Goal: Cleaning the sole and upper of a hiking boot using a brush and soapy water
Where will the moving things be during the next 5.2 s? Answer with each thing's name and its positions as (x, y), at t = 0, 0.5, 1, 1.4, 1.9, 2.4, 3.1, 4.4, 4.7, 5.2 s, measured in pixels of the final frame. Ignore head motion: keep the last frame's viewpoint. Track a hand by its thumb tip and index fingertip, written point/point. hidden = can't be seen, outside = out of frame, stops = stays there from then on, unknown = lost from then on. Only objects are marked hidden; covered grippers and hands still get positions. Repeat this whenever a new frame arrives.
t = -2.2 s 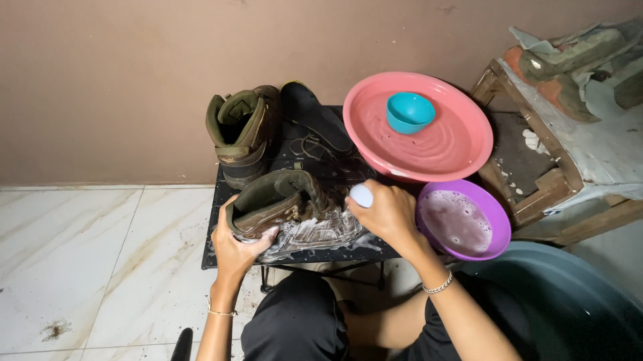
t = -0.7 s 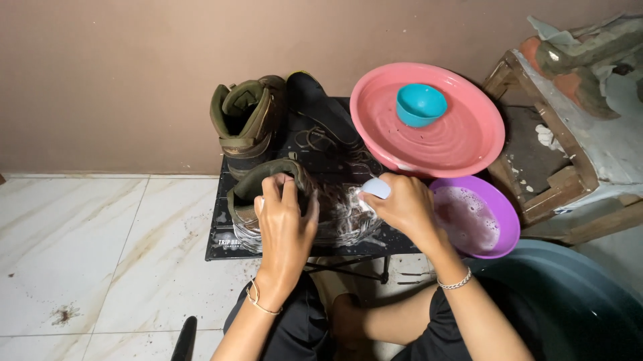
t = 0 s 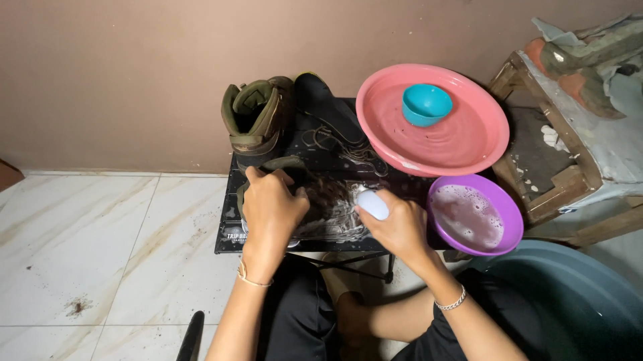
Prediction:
olive-brown hiking boot: (311, 208) (310, 208) (316, 206) (316, 201) (312, 187) (314, 195) (320, 195) (302, 189) (302, 187) (327, 184)
white scrub brush: (372, 205) (375, 205) (383, 192) (374, 182) (326, 203) (343, 200) (394, 177) (371, 205) (378, 199) (459, 204)
left hand: (297, 195)/(289, 189) (286, 189)/(292, 183) (312, 193)/(289, 192) (297, 164)/(282, 179) (300, 155)/(288, 183) (298, 152)/(287, 183) (291, 143)/(280, 170) (337, 189)/(347, 176) (329, 221)/(345, 180) (339, 203)/(337, 163)
right hand: (361, 207)/(375, 205) (364, 209)/(374, 205) (370, 193)/(384, 192) (360, 183)/(374, 182) (314, 209)/(323, 199) (328, 203)/(340, 200) (381, 175)/(397, 177) (354, 209)/(368, 205) (363, 202)/(377, 200) (444, 210)/(462, 202)

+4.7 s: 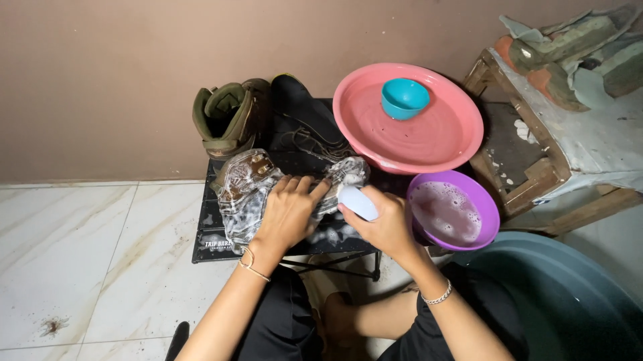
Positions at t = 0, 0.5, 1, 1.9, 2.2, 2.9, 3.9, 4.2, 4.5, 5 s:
olive-brown hiking boot: (281, 193) (304, 189) (306, 192) (302, 201) stops
white scrub brush: (357, 203) (438, 204) (373, 175) (370, 210) (368, 213) (370, 208) (362, 209) (360, 214) (377, 186) (362, 196)
left hand: (311, 226)/(325, 184) (317, 209)/(315, 168) (319, 214)/(313, 169) (336, 203)/(335, 176) stops
right hand: (341, 206)/(355, 203) (423, 210)/(440, 202) (359, 177)/(377, 171) (360, 221)/(366, 206) (357, 223)/(365, 212) (357, 219)/(366, 206) (350, 219)/(362, 207) (352, 223)/(363, 209) (359, 192)/(376, 185) (348, 209)/(364, 197)

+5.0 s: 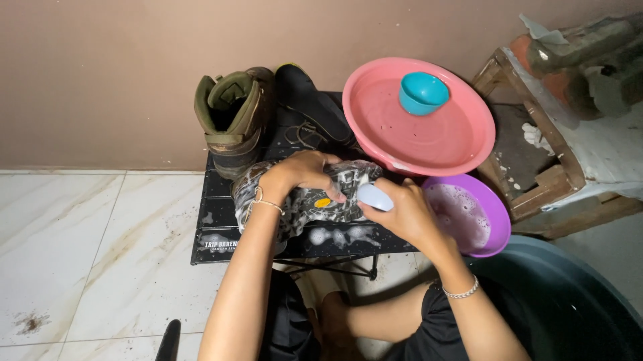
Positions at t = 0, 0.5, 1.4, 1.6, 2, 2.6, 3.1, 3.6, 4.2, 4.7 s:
white scrub brush: (375, 197) (386, 182) (373, 210) (368, 202) (368, 200) (364, 216) (362, 199) (357, 212) (377, 198) (367, 212)
right hand: (360, 210)/(377, 198) (366, 190)/(383, 180) (361, 223)/(376, 210) (350, 213)/(366, 202) (349, 209)/(369, 201) (356, 227)/(367, 214) (346, 209)/(362, 199) (342, 225)/(356, 209) (360, 208)/(375, 195) (350, 221)/(369, 216)

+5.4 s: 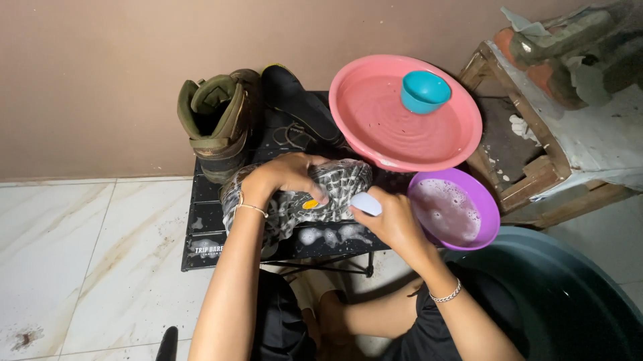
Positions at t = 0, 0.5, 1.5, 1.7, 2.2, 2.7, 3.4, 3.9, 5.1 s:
white scrub brush: (366, 204) (372, 195) (440, 181) (433, 186) (362, 206) (364, 213) (365, 210) (372, 206) (378, 206)
left hand: (328, 205)/(328, 174) (328, 202)/(328, 172) (327, 204)/(326, 170) (326, 204)/(327, 170) (328, 204)/(330, 172) (327, 204)/(331, 174) (325, 202)/(329, 171) (325, 204)/(328, 170) (333, 198)/(329, 160)
right hand: (347, 209)/(369, 206) (354, 198)/(373, 198) (417, 181)/(441, 187) (414, 188)/(434, 188) (352, 217)/(356, 198) (352, 227)/(360, 216) (347, 218)/(367, 215) (356, 203)/(376, 206) (372, 193)/(387, 183)

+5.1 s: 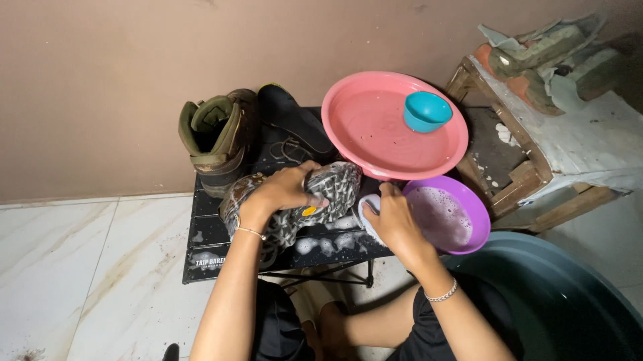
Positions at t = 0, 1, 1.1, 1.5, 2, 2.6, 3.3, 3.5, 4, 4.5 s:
white scrub brush: (372, 216) (372, 217) (372, 217) (372, 217) (372, 217) (372, 217) (372, 217) (372, 217) (384, 204) (375, 183)
small teal bowl: (427, 111) (419, 111) (408, 123) (391, 127) (389, 139) (369, 152) (394, 152) (377, 140) stops
left hand: (327, 208)/(323, 172) (331, 203)/(321, 164) (331, 203)/(321, 164) (332, 199)/(325, 170) (324, 198)/(319, 167) (324, 199)/(322, 169) (325, 192)/(314, 170) (322, 191)/(313, 170) (317, 201)/(311, 184) (322, 199)/(316, 183)
right hand: (366, 202)/(381, 193) (424, 134)/(416, 123) (414, 140)/(404, 136) (389, 160)/(394, 147) (398, 173)/(402, 156) (382, 189)/(387, 173) (396, 172)/(409, 160) (386, 184)/(396, 178) (381, 196)/(385, 181) (361, 184)/(380, 176)

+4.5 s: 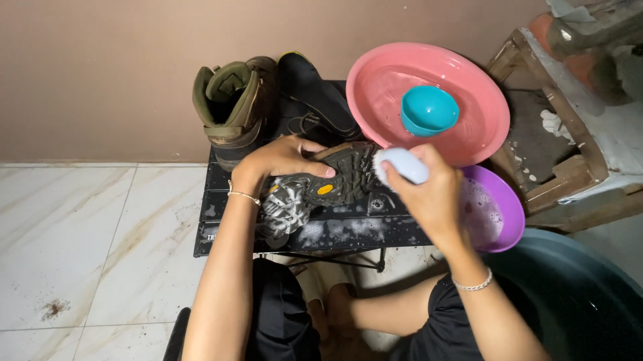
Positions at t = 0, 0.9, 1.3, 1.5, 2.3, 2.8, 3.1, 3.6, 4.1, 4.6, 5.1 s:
olive-brown hiking boot: (311, 185) (300, 186) (310, 187) (311, 181) (315, 171) (304, 184) (308, 181) (313, 186) (313, 186) (312, 180) (298, 187)
white scrub brush: (401, 166) (313, 210) (386, 195) (396, 208) (396, 208) (396, 208) (396, 208) (396, 208) (396, 208) (392, 182) (324, 192)
small teal bowl: (429, 110) (429, 110) (429, 110) (429, 110) (419, 113) (260, 150) (298, 140) (422, 123) (416, 132) stops
left hand: (341, 180)/(336, 162) (282, 239)/(266, 196) (291, 228)/(267, 179) (291, 224)/(260, 168) (306, 214)/(259, 162) (311, 218)/(263, 157) (306, 223)/(265, 164) (307, 238)/(271, 179) (302, 230)/(267, 177) (303, 224)/(264, 168) (318, 222)/(284, 173)
right hand: (385, 167)/(408, 158) (299, 217)/(319, 209) (378, 192)/(394, 191) (417, 137)/(428, 117) (410, 142)/(424, 134) (328, 162)/(327, 161) (355, 158)/(353, 156) (421, 147)/(438, 134) (413, 173)/(422, 176) (384, 186)/(396, 173) (305, 197)/(317, 180)

